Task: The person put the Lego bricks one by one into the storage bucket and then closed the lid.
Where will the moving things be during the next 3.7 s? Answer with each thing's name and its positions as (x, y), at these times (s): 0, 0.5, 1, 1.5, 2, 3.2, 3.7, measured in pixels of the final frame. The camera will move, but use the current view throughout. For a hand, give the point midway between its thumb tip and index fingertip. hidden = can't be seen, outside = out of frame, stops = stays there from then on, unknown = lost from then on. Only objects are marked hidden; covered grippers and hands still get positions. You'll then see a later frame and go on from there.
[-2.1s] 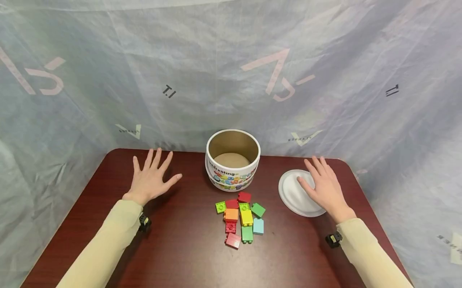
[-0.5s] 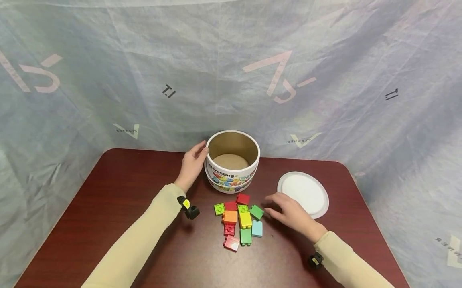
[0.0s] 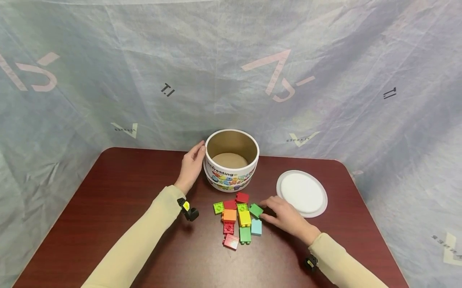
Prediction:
green toy brick: (256, 210) (255, 210) (257, 207) (259, 208) (262, 202) (260, 160) (251, 151)
right hand: (260, 212) (258, 213) (262, 211) (263, 211) (267, 205) (265, 164) (256, 153)

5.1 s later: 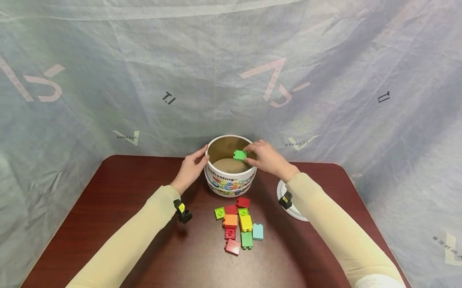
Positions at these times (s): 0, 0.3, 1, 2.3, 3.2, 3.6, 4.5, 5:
green toy brick: (240, 155) (239, 155) (240, 170) stops
right hand: (245, 157) (243, 157) (244, 154) (264, 177) (265, 213) (263, 223) (261, 232) (261, 233)

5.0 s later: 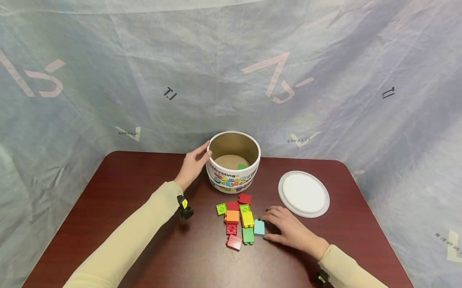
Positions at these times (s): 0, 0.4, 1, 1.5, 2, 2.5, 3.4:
light blue toy brick: (259, 228) (259, 228) (259, 228) (259, 228) (261, 227) (266, 212) (264, 186)
right hand: (262, 229) (262, 229) (261, 230) (260, 230) (263, 229) (269, 214) (267, 188)

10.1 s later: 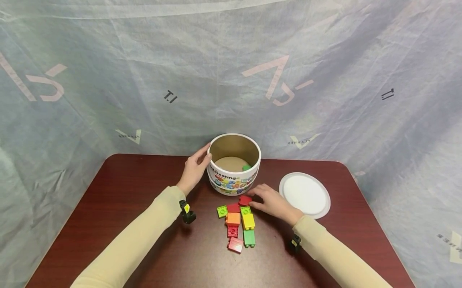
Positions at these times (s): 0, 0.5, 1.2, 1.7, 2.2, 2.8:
red toy brick: (245, 200) (246, 201) (252, 201) (265, 189) (268, 177) (264, 156)
right hand: (249, 201) (248, 202) (256, 202) (270, 191) (273, 180) (268, 160)

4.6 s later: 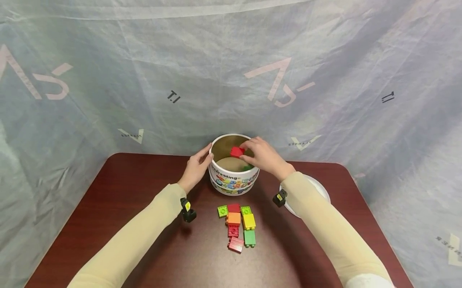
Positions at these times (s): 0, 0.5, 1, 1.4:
red toy brick: (238, 152) (234, 170) stops
right hand: (241, 154) (240, 152) (247, 157) (255, 163)

